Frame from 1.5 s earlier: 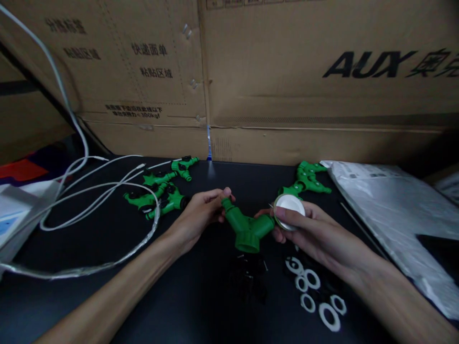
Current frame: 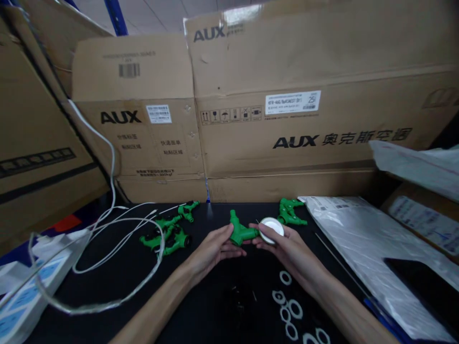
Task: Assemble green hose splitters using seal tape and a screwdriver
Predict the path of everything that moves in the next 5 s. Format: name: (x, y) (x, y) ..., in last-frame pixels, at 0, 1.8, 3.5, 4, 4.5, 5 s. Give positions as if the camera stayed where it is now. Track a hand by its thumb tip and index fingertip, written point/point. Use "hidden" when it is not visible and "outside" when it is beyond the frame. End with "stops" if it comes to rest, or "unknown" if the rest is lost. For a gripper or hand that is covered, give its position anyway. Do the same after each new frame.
plain green Y hose splitter: (240, 232) (259, 228) stops
white seal tape roll: (271, 230) (319, 261) hidden (318, 254) stops
green hose splitter with black fittings: (152, 243) (152, 243) (198, 259) (211, 265) (234, 263) (235, 268)
blue-handled screwdriver: (361, 292) hidden hidden hidden (306, 172) (268, 192)
left hand: (235, 224)/(243, 233) (242, 239)/(242, 230) (202, 276)/(203, 260) (217, 285)/(220, 252) (241, 277)/(247, 255) (241, 270)/(247, 255)
right hand: (260, 222)/(256, 223) (323, 259)/(320, 248) unknown

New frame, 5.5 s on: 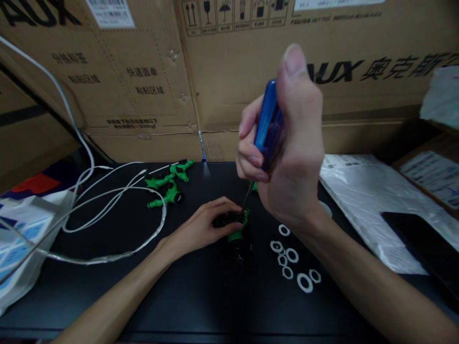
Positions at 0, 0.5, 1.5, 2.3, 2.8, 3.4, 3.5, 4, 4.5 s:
blue-handled screwdriver: (261, 153) (258, 133) (238, 133) (232, 111) (222, 114) (218, 119) (221, 123) (218, 126) (213, 128)
left hand: (241, 226)/(246, 215) (238, 226)/(244, 218) (244, 224)/(244, 216) (246, 227)/(246, 217) (247, 226)/(247, 218) (247, 226)/(246, 217) (247, 226)/(249, 215) (241, 215)/(247, 214) (238, 215)/(249, 214)
right hand: (278, 45)/(259, 135) (254, 59)/(247, 102) (231, 111)/(227, 126) (253, 52)/(225, 87) (243, 47)/(229, 89) (238, 56)/(225, 92) (247, 51)/(212, 107) (255, 51)/(201, 103) (225, 96)/(191, 105)

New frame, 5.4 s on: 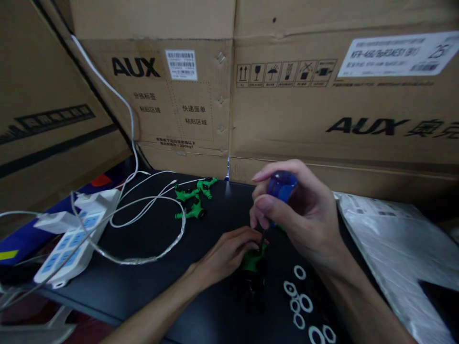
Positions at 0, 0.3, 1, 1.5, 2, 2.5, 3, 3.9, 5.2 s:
blue-handled screwdriver: (274, 204) (280, 202) (296, 210) (286, 208) (284, 207) (287, 210) (283, 208) hidden (384, 326)
right hand: (253, 202)/(258, 181) (255, 202)/(260, 183) (256, 211)/(266, 188) (246, 220)/(257, 193) (246, 224)/(261, 193) stops

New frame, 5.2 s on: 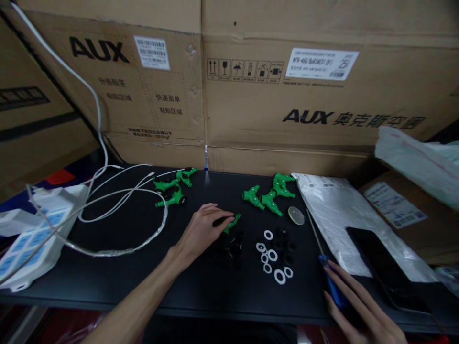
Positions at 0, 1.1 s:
right hand: (335, 304)/(329, 273) (224, 219)/(224, 210)

